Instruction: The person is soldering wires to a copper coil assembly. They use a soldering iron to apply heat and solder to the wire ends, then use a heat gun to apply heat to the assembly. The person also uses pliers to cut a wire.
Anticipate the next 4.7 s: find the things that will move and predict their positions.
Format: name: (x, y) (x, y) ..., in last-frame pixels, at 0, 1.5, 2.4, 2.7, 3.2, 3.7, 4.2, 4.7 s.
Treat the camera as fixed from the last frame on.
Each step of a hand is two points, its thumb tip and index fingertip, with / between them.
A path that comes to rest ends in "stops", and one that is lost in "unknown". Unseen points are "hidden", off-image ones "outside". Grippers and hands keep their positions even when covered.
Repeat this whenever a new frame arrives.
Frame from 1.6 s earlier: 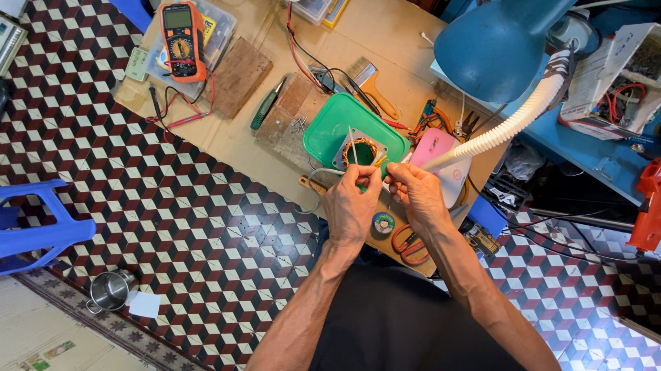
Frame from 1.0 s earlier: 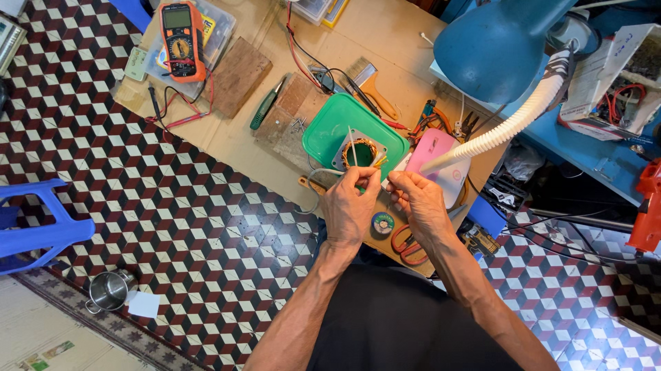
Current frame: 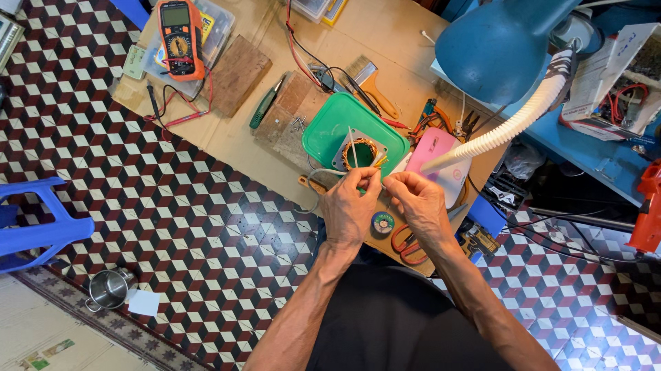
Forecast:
right hand: (390, 182)/(386, 185) (399, 159)/(393, 163) (387, 182)/(381, 191) (392, 167)/(387, 173) (390, 176)/(386, 183) (394, 162)/(390, 166) (389, 181)/(384, 185) (394, 163)/(390, 171)

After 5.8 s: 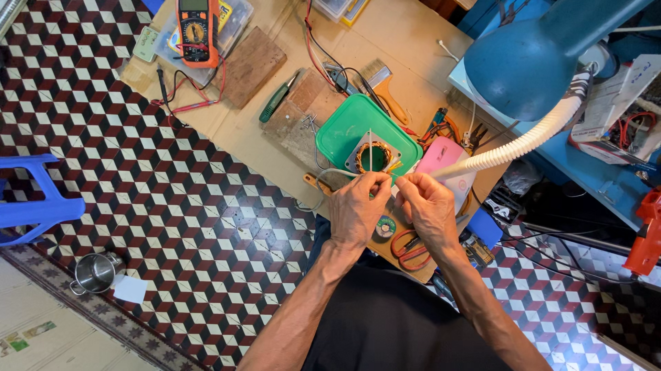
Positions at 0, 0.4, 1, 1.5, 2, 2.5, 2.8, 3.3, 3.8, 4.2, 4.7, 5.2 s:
red-handled scissors: (416, 247) (416, 247) (416, 247) (416, 247) (416, 247) (428, 233) (430, 234) (462, 278) (486, 248) (466, 235) (461, 238) (464, 231)
left hand: (389, 183)/(382, 182) (388, 183)/(382, 182) (389, 184)/(382, 184) (389, 185)/(382, 184) (388, 190)/(382, 180) (390, 239)/(382, 254) (391, 213)/(402, 222) (397, 195)/(396, 185) (399, 193)/(398, 178) (393, 187)/(397, 181) stops
right hand: (401, 181)/(396, 185) (399, 175)/(402, 175) (403, 175)/(397, 182) (404, 181)/(397, 188) (422, 222)/(416, 233) (417, 234)/(424, 245) (410, 232)/(434, 245) (469, 279)/(462, 290) (476, 266)/(496, 262) (458, 260)/(485, 249) (449, 261)/(472, 240) (454, 256)/(480, 238)

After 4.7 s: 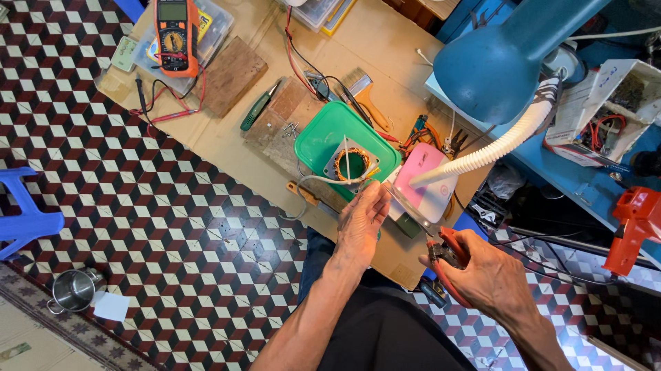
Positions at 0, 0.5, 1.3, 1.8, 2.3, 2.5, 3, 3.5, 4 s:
red-handled scissors: (435, 236) (438, 229) (439, 230) (435, 225) (438, 218) stops
right hand: (424, 259)/(447, 239) (428, 254)/(454, 237) (429, 256)/(455, 240) (426, 250)/(454, 239) (440, 245)/(452, 219) (443, 245)/(454, 217) (441, 245)/(449, 214) (439, 246)/(448, 218) (435, 246)/(452, 219)

